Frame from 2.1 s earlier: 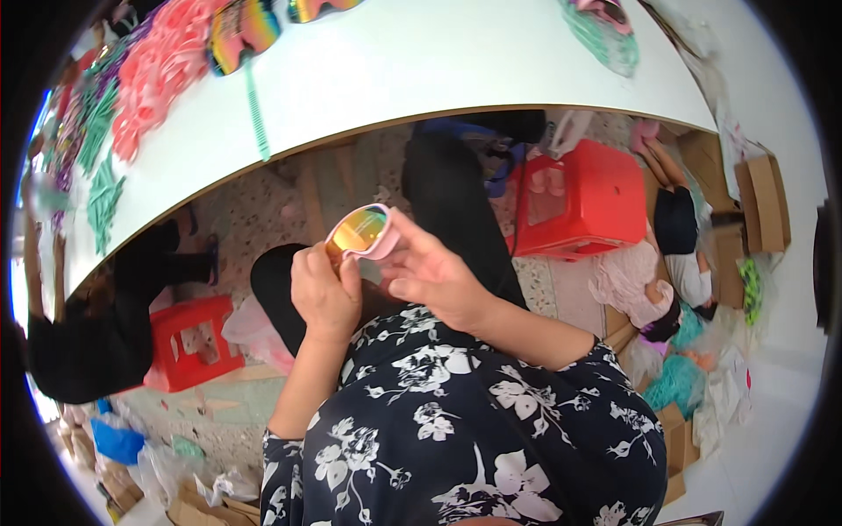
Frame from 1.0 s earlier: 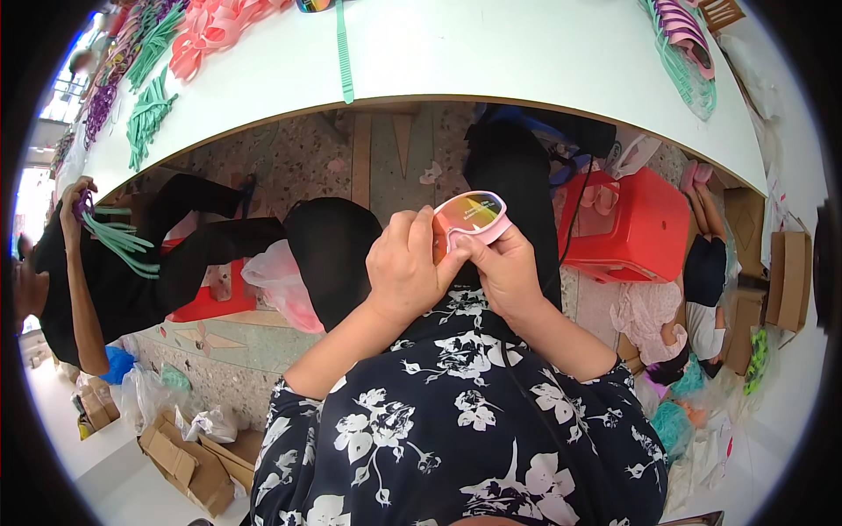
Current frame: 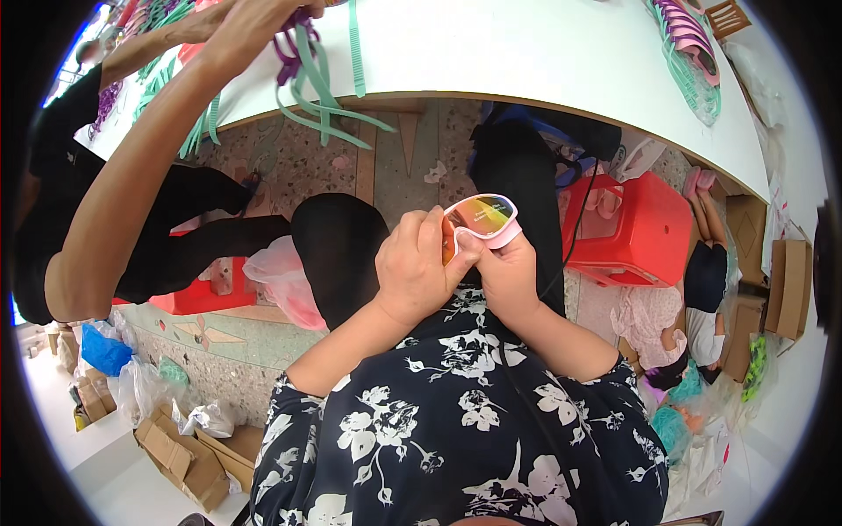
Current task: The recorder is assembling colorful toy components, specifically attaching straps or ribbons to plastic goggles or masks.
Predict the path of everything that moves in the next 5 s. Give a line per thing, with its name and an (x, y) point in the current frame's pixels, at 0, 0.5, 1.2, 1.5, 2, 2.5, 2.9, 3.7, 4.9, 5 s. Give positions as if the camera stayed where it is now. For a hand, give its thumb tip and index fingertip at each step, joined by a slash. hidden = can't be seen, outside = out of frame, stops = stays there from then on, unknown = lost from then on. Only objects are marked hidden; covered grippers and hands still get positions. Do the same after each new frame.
pink goggles with mirrored lens: (475, 224) (467, 220) (471, 244) (472, 248) (462, 249) (452, 250) (452, 252) (453, 254) (464, 244) (466, 241)
left hand: (480, 247)/(440, 211) (456, 236)/(435, 202) (451, 256)/(443, 229) (453, 259)/(446, 235) (445, 262)/(439, 237) (445, 262)/(440, 235) (442, 255)/(439, 238) (440, 246)/(435, 242) (450, 237)/(446, 232) (448, 236)/(444, 231)
right hand: (463, 236)/(466, 214) (473, 247)/(458, 254) (468, 268)/(467, 229) (469, 271)/(467, 238) (458, 271)/(458, 239) (452, 262)/(454, 239) (449, 265)/(451, 241) (445, 262)/(453, 243) (456, 258)/(463, 236) (455, 258)/(463, 236)

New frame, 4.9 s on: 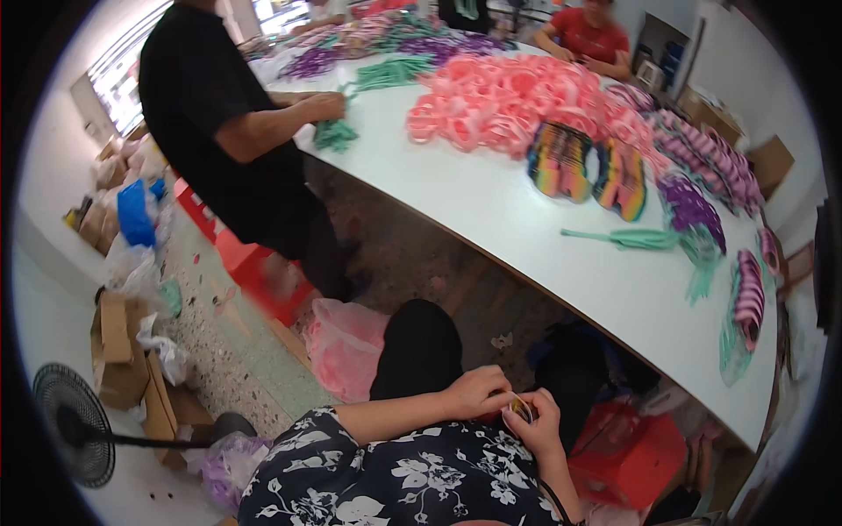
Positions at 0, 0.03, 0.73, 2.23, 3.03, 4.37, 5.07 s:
pink goggles with mirrored lens: (514, 408) (518, 407) (496, 406) (503, 391) (537, 384) (515, 386) (519, 393)
left hand: (509, 398)/(506, 393) (507, 397)/(505, 391) (490, 377)/(487, 387) (481, 386)/(484, 388) (535, 398)/(550, 376) (527, 407)/(530, 386) (527, 412)/(534, 402)
right hand: (504, 414)/(518, 402) (504, 414)/(517, 402) (495, 419)/(509, 406) (513, 404)/(525, 398) (535, 404)/(560, 386) (513, 405)/(545, 370) (516, 404)/(534, 382)

